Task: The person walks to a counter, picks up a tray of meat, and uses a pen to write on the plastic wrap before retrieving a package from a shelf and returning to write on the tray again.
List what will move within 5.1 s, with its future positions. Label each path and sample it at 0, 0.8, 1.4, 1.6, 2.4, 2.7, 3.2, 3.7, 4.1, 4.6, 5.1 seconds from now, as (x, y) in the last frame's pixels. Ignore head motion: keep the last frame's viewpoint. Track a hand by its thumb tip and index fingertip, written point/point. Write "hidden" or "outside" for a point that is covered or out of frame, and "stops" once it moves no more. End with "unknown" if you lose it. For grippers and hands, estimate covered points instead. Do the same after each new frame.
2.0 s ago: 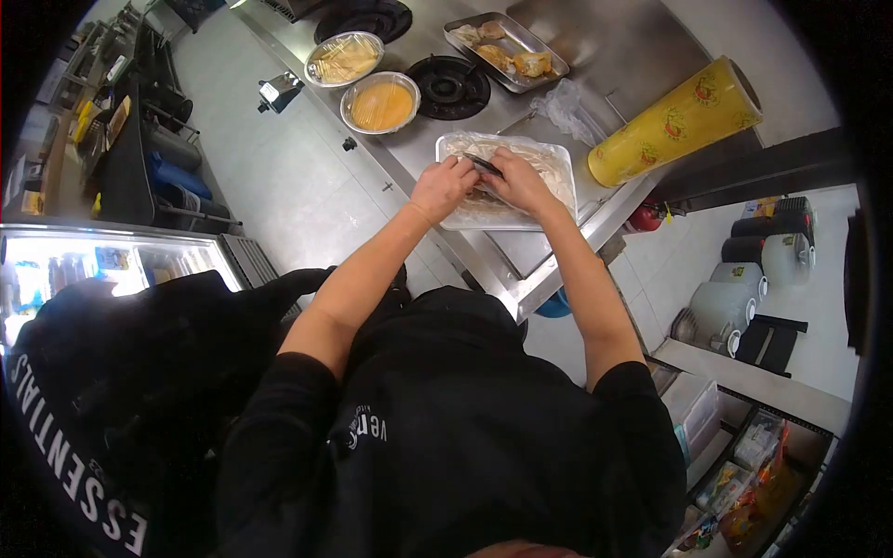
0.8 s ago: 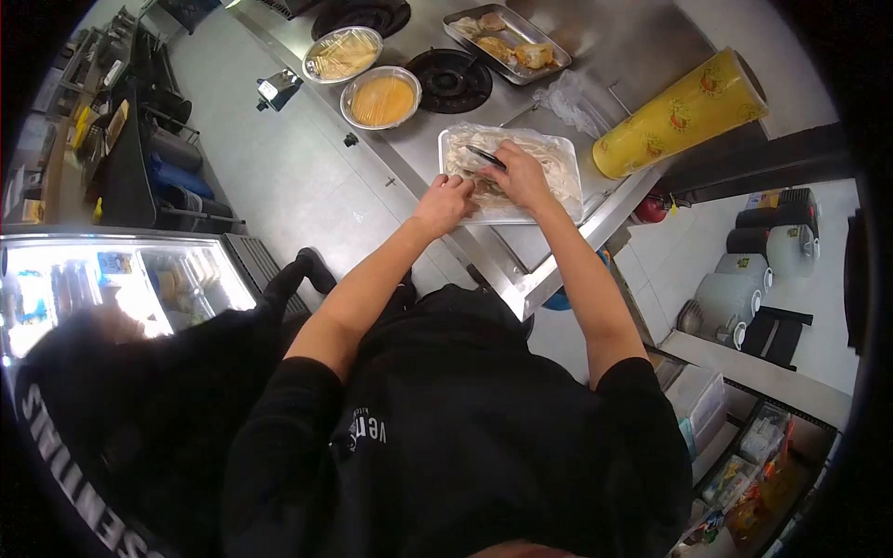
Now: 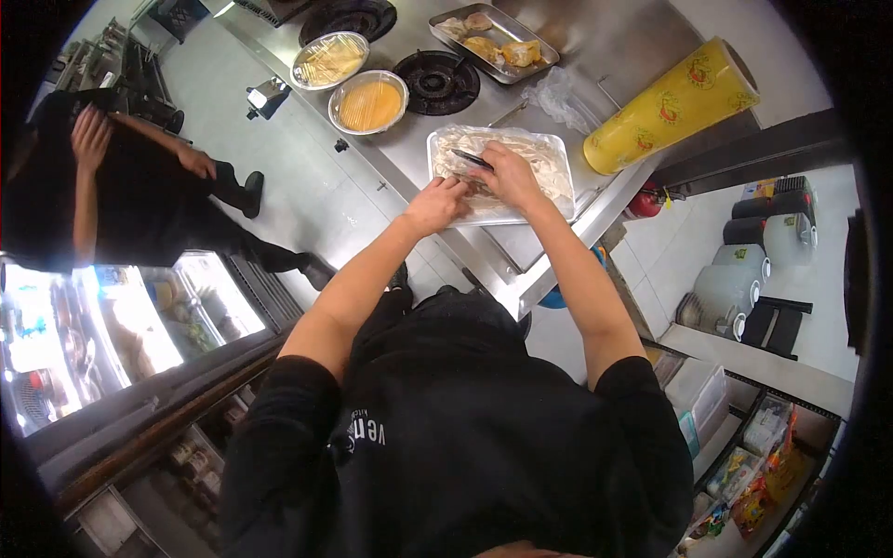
left hand: (463, 212)/(467, 210) (469, 196)/(468, 186) (470, 200)/(473, 188) (474, 203)/(477, 189) (467, 189)/(472, 178) (469, 185)/(475, 176) (451, 216)/(458, 203) (456, 206)/(452, 199) (464, 208)/(463, 204) (466, 200)/(465, 192) (459, 209)/(462, 201)
right hand: (471, 167)/(483, 161) (470, 170)/(482, 160) (470, 170)/(480, 159) (471, 171)/(480, 160) (482, 184)/(486, 164) (480, 181)/(485, 163) (472, 177)/(483, 165) stops

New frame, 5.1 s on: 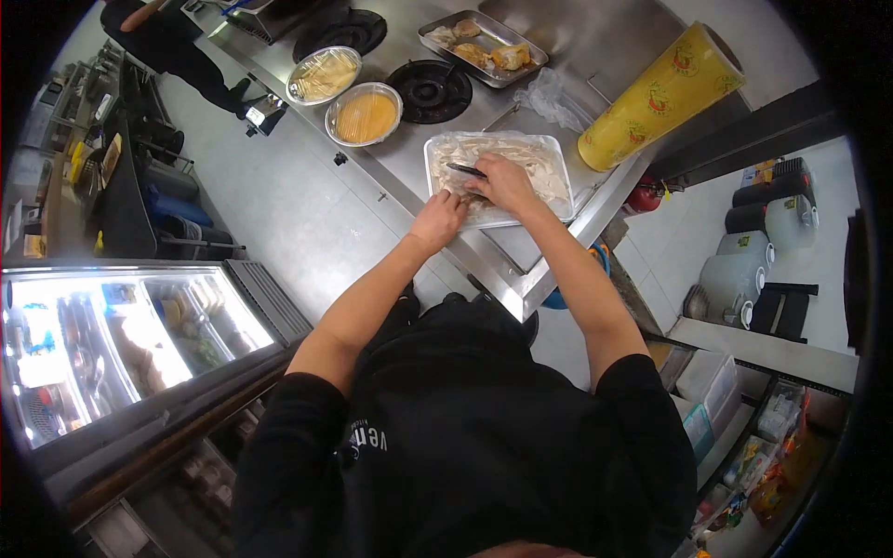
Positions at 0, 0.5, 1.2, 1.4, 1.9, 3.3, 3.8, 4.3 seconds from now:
left hand: (458, 214)/(460, 206) (445, 212)/(443, 209) (448, 206)/(445, 202) (446, 199)/(447, 195) (456, 185)/(453, 182) (454, 191)/(452, 186) (458, 187)/(458, 183) (446, 219)/(441, 215)

